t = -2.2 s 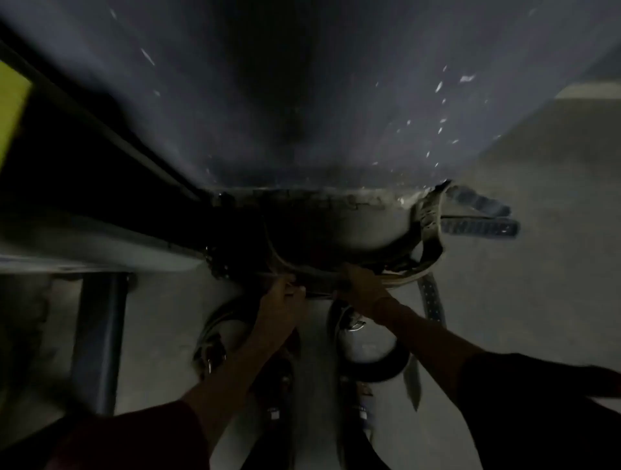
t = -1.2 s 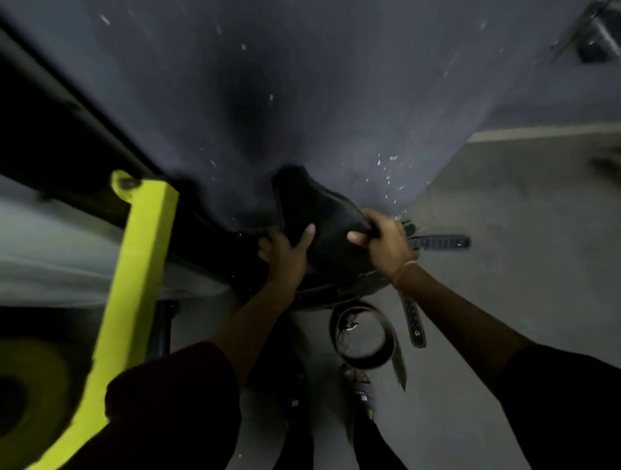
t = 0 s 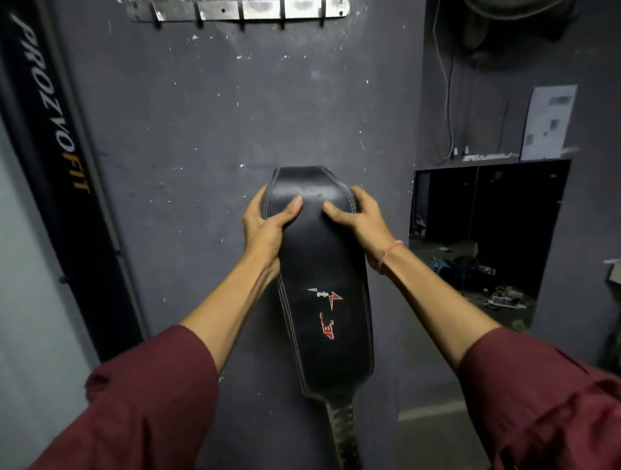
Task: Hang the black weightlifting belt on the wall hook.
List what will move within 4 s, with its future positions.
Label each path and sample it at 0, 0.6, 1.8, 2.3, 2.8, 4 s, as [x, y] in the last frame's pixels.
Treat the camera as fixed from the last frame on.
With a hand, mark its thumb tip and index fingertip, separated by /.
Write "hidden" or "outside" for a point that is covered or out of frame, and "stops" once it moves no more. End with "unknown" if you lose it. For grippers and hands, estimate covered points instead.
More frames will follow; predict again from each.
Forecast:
black leather weightlifting belt with red logo: [320, 262] [300, 236] [290, 224] [301, 229] [294, 254] [318, 346]
left hand: [303, 202]/[291, 191] [288, 163]/[275, 151] [300, 318]/[284, 304] [308, 364]/[292, 342] [268, 168]/[269, 183] [295, 165]/[298, 167]
right hand: [324, 209]/[331, 199] [315, 253]/[323, 234] [292, 168]/[313, 159] [312, 168]/[330, 159] [304, 207]/[319, 195] [318, 254]/[324, 257]

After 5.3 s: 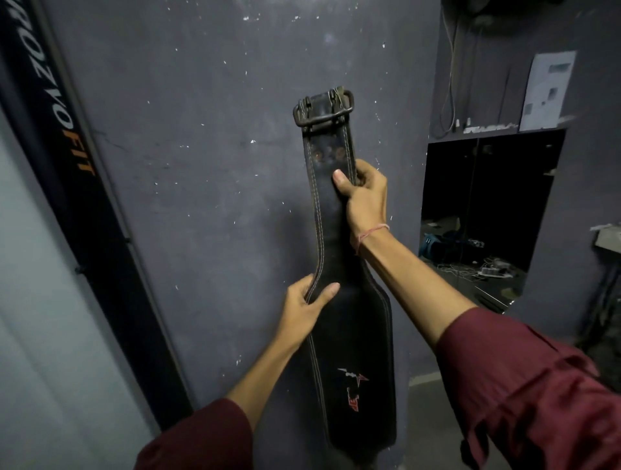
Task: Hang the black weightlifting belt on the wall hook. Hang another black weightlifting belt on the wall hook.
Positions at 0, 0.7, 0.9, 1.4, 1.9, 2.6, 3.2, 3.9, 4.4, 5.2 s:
black leather weightlifting belt with red logo: [349, 339] [319, 326] [304, 331] [302, 332] [323, 261] [348, 156] [345, 158] [347, 192] [336, 203] [336, 203]
left hand: [335, 286]/[336, 281] [312, 260]/[313, 266] [289, 205]/[289, 192] [298, 153]/[294, 152] [310, 121]/[297, 93] outside outside [313, 90]/[310, 87] [284, 235]/[287, 240] outside
right hand: [334, 177]/[332, 167] [326, 164]/[325, 155] [312, 170]/[311, 168] [307, 242]/[310, 230] [339, 112]/[337, 101] outside outside [337, 85]/[354, 72] [304, 237]/[310, 230] outside

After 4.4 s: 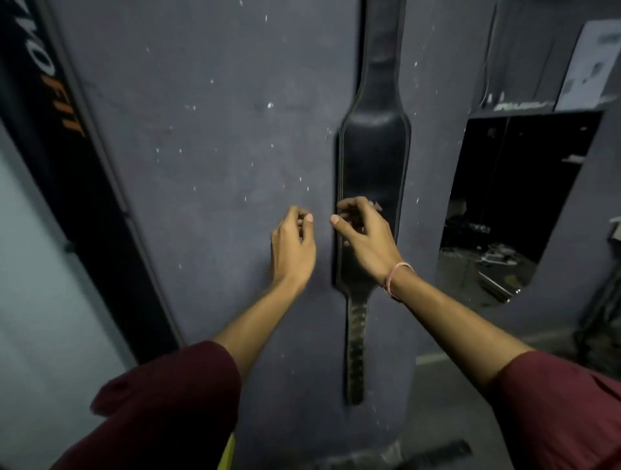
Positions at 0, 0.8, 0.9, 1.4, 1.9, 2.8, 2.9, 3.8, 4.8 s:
black USI weightlifting belt with logo loop: hidden outside outside outside outside [343, 436] [344, 427] [344, 285] [350, 223]
left hand: [307, 214]/[310, 220] outside outside outside outside [317, 423]/[323, 416] [313, 403]/[318, 397] [318, 160]/[329, 186] [314, 64]/[300, 120]
right hand: [332, 218]/[338, 210] outside outside outside outside [337, 402]/[331, 394] [337, 382]/[331, 376] [354, 189]/[348, 173] [355, 288]/[350, 272]

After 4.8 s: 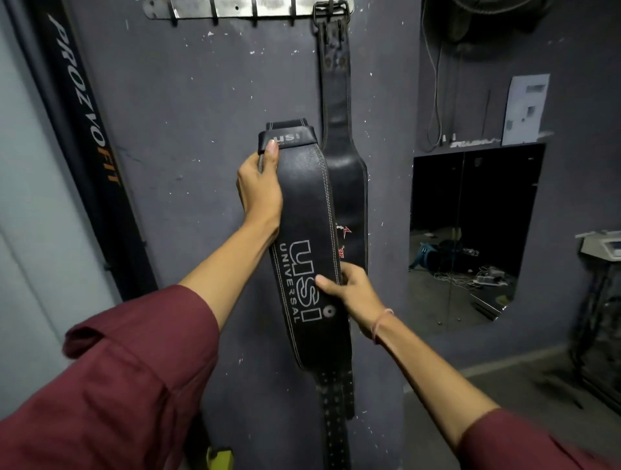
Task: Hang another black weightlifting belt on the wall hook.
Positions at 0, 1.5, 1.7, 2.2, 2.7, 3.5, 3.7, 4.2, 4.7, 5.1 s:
black USI weightlifting belt with logo loop: [309, 237] [317, 228] [315, 225] [320, 249] [338, 288] [343, 338] [328, 349] [312, 336] [333, 316] [327, 325]
left hand: [274, 141]/[268, 173] [317, 261]/[313, 264] [340, 331]/[320, 312] [284, 185]/[305, 209] [321, 191]/[325, 175] [305, 143]/[303, 161] [309, 147]/[310, 158] [303, 150]/[306, 166] [331, 235]/[332, 225] [320, 196]/[328, 194]
right hand: [315, 284]/[312, 274] [327, 155]/[330, 151] [324, 146]/[328, 140] [322, 181]/[326, 170] [325, 163]/[329, 171] [331, 239]/[334, 248] [324, 174]/[327, 169] [313, 193]/[310, 184] [332, 151]/[332, 151] [333, 144]/[336, 146]

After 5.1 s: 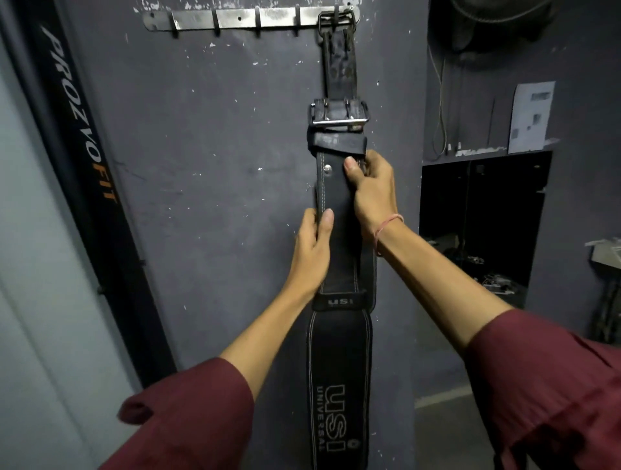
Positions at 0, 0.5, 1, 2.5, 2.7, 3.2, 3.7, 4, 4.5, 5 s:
black USI weightlifting belt with logo loop: [340, 354] [322, 354] [336, 371] [303, 383] [287, 383] [302, 320] [320, 199] [318, 180] [314, 195] [314, 228]
left hand: [330, 213]/[338, 212] [307, 218]/[313, 236] [312, 223]/[319, 220] [262, 168]/[287, 182] [248, 168]/[268, 188] [255, 149]/[272, 165] [275, 32]/[287, 55] [271, 8]/[283, 33] [277, 43]/[287, 65] [276, 150]/[284, 160]
right hand: [344, 158]/[345, 160] [325, 295]/[325, 268] [327, 163]/[324, 172] [322, 185]/[309, 209] [307, 178]/[298, 200] [310, 144]/[298, 163] [323, 37]/[318, 58] [319, 13]/[309, 34] [312, 43]/[309, 53] [301, 155]/[314, 144]

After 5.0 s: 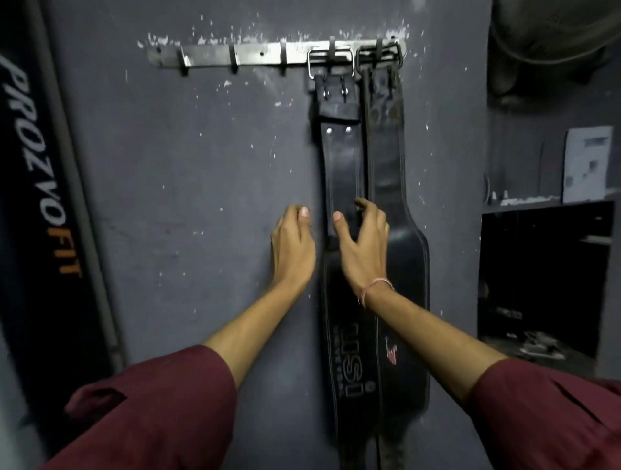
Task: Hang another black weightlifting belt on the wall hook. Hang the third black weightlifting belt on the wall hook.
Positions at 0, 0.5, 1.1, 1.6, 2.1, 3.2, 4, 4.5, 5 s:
black USI Universal weightlifting belt: hidden outside outside outside outside outside outside outside [449, 451]
left hand: [301, 208]/[309, 218] [289, 438]/[290, 434] outside outside outside outside [380, 316]/[398, 310] [397, 273]/[403, 276] [407, 221]/[421, 235]
right hand: [335, 214]/[350, 200] [306, 454]/[319, 421] outside outside outside outside outside outside [448, 453]/[441, 384]

